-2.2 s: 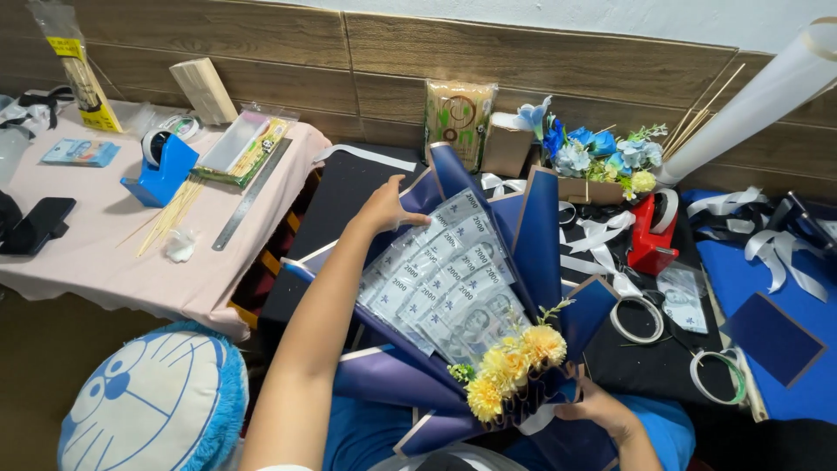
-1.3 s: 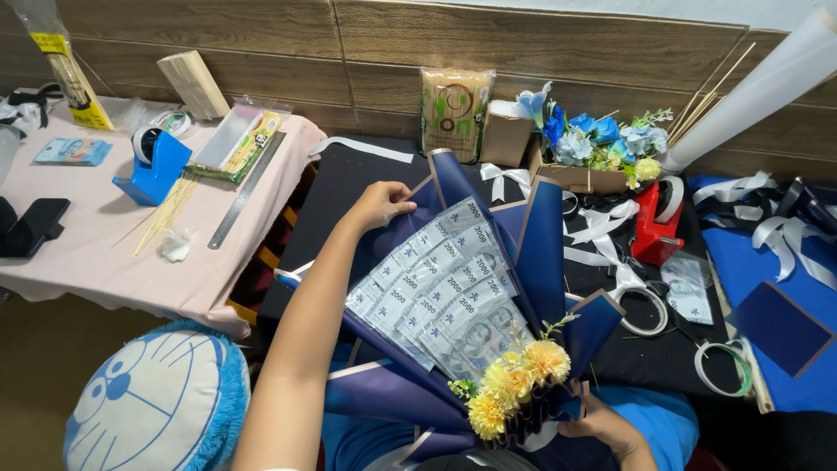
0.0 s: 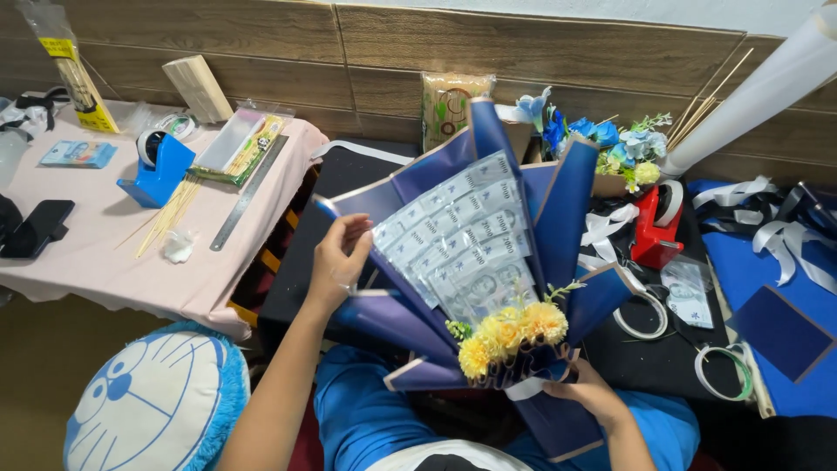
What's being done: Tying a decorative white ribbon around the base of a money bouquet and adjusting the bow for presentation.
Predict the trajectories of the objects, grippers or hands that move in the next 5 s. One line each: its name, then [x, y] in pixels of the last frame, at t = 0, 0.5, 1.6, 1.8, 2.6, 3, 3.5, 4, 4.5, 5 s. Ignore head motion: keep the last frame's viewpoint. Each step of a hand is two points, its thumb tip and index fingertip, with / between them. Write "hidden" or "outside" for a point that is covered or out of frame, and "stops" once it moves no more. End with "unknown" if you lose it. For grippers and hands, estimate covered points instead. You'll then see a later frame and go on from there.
money bouquet in navy wrapping: [481, 281] [441, 319] [448, 312] [471, 276] [434, 259] [439, 265] stops
white ribbon bow: [625, 272] [625, 272] [625, 272] [625, 272] [625, 272] [625, 272] [625, 272] [615, 268] [644, 261] [556, 303]
left hand: [369, 235]/[369, 220] [434, 202]/[421, 171] [404, 169]/[411, 149] [380, 170]/[377, 148] [446, 345]/[429, 326] [444, 343]/[428, 335] [440, 343]/[412, 337] [441, 342]/[402, 342] [440, 341]/[403, 342] [406, 342]/[387, 337]
right hand: [542, 376]/[541, 350] [533, 411]/[528, 386] [539, 411]/[535, 386] [542, 386]/[546, 378] [454, 347]/[455, 326] [449, 350]/[453, 344] [544, 334]/[537, 329] [618, 271]/[627, 264] [652, 262]/[663, 253] [580, 310]/[582, 297]

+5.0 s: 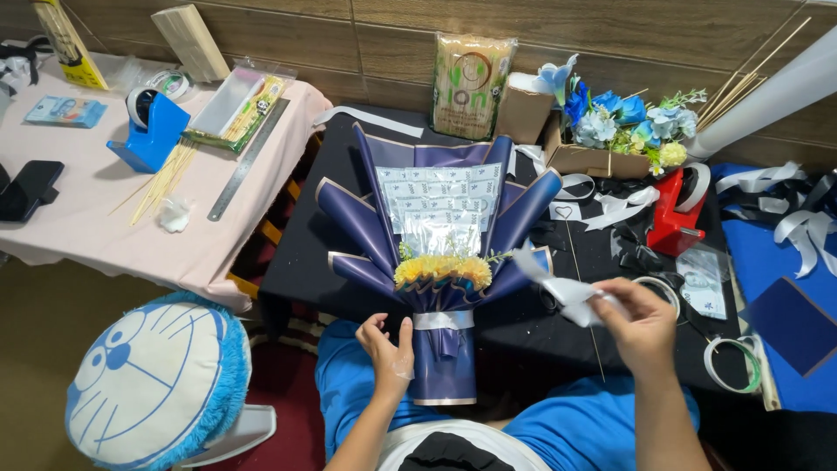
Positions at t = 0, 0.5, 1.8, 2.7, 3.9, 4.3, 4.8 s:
white ribbon bow: [570, 294] [477, 365] [474, 370] [439, 349] [580, 312] stops
white double-sided tape roll: [655, 297] [655, 297] [655, 297] [651, 302] [641, 345] [545, 334] [519, 342]
left hand: [408, 324]/[388, 318] [481, 370]/[479, 355] [472, 370]/[469, 369] [434, 351]/[435, 347] [611, 364]/[623, 336] [561, 371]/[568, 341] [538, 381]/[548, 359]
right hand: [593, 301]/[597, 288] [479, 368]/[479, 359] [478, 373]/[476, 362] [633, 315]/[651, 302] [671, 372]/[656, 362] [585, 358]/[578, 346] [541, 356]/[544, 346]

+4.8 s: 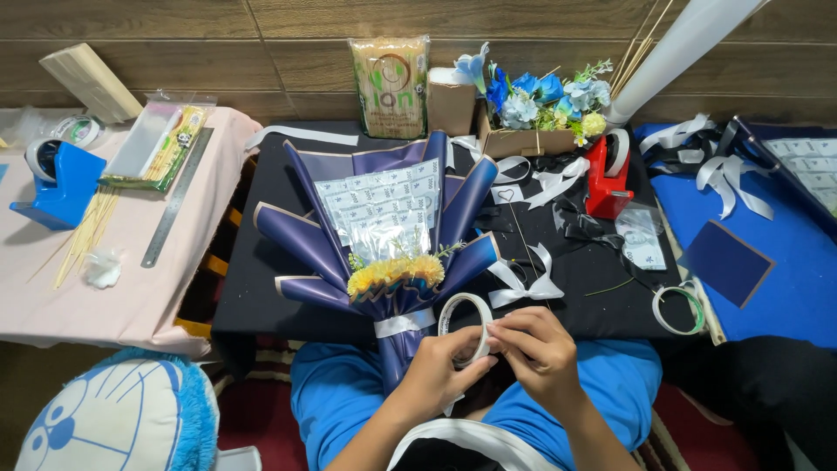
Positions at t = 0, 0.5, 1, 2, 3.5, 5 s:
white double-sided tape roll: [466, 328] [466, 356] [466, 347] [447, 317] [465, 330] [617, 297]
left hand: [492, 362]/[498, 339] [482, 351]/[457, 319] [482, 356]/[486, 348] [475, 343]/[470, 332] [474, 340]/[468, 350] [515, 303]/[519, 286]
right hand: [489, 337]/[489, 327] [495, 344]/[493, 350] [494, 347]/[500, 351] [482, 333]/[505, 319] [482, 336]/[480, 342] [637, 297]/[676, 277]

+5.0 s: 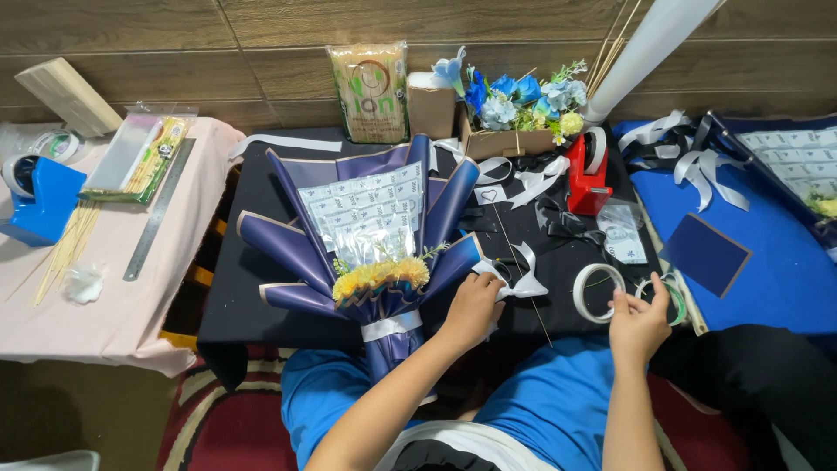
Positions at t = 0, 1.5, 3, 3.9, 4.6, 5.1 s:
white ribbon bow: [513, 285] [477, 318] [461, 323] stops
white double-sided tape roll: [599, 293] [577, 294] stops
left hand: [499, 302]/[503, 285] [470, 332]/[476, 314] [455, 334]/[460, 320] [451, 327]/[462, 319] [458, 329]/[460, 323] [458, 331]/[457, 325]
right hand: [618, 292]/[655, 271] [491, 340]/[486, 329] [480, 354]/[482, 305] [478, 350]/[463, 328] stops

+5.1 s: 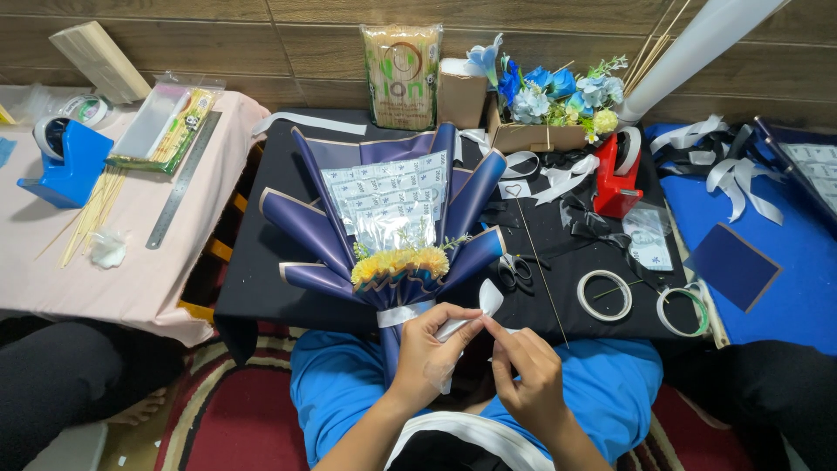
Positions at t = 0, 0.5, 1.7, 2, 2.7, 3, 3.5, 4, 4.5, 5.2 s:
white ribbon bow: [483, 314] [481, 311] [463, 309] [449, 313] [422, 314] [420, 314] [419, 313] [421, 314] [420, 313] [433, 312]
left hand: [483, 323]/[482, 317] [481, 320]/[480, 317] [458, 317]/[464, 310] [444, 319]/[442, 300] [417, 319]/[420, 313] [416, 319]/[418, 314] [415, 319]/[417, 312] [416, 320]/[418, 313] [415, 319]/[416, 311] [427, 318]/[427, 307]
right hand: [498, 341]/[485, 318] [502, 338]/[485, 313] [486, 342]/[467, 313] [522, 300]/[519, 280] [558, 274]/[566, 271] [563, 283]/[568, 269] [565, 283]/[565, 272] [577, 287]/[579, 292] [572, 292]/[593, 283] [558, 290]/[560, 284]

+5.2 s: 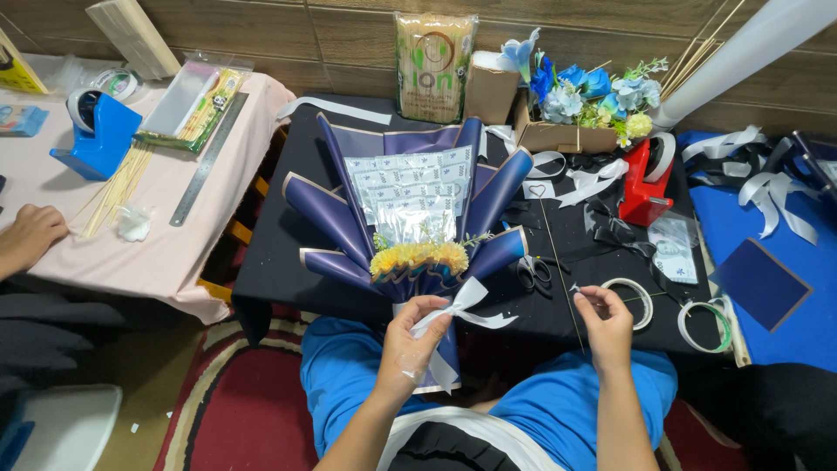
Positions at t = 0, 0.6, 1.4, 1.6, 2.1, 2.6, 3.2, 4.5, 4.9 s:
white ribbon bow: [454, 310] [494, 333] [495, 335] [494, 337] [493, 341] [492, 338] [566, 284] [454, 354] [423, 316]
left hand: [448, 316]/[448, 305] [492, 332]/[494, 326] [493, 337]/[497, 331] [492, 338]/[498, 335] [489, 342]/[489, 336] [486, 348]/[484, 330] [506, 323]/[510, 310] [449, 352]/[446, 373] [428, 335]/[421, 311]
right hand: [579, 296]/[582, 290] [498, 344]/[496, 340] [501, 339]/[501, 330] [497, 342]/[496, 332] [501, 341]/[497, 327] [504, 341]/[492, 325] [608, 309]/[610, 303] [458, 365]/[463, 347] [440, 323]/[435, 318]

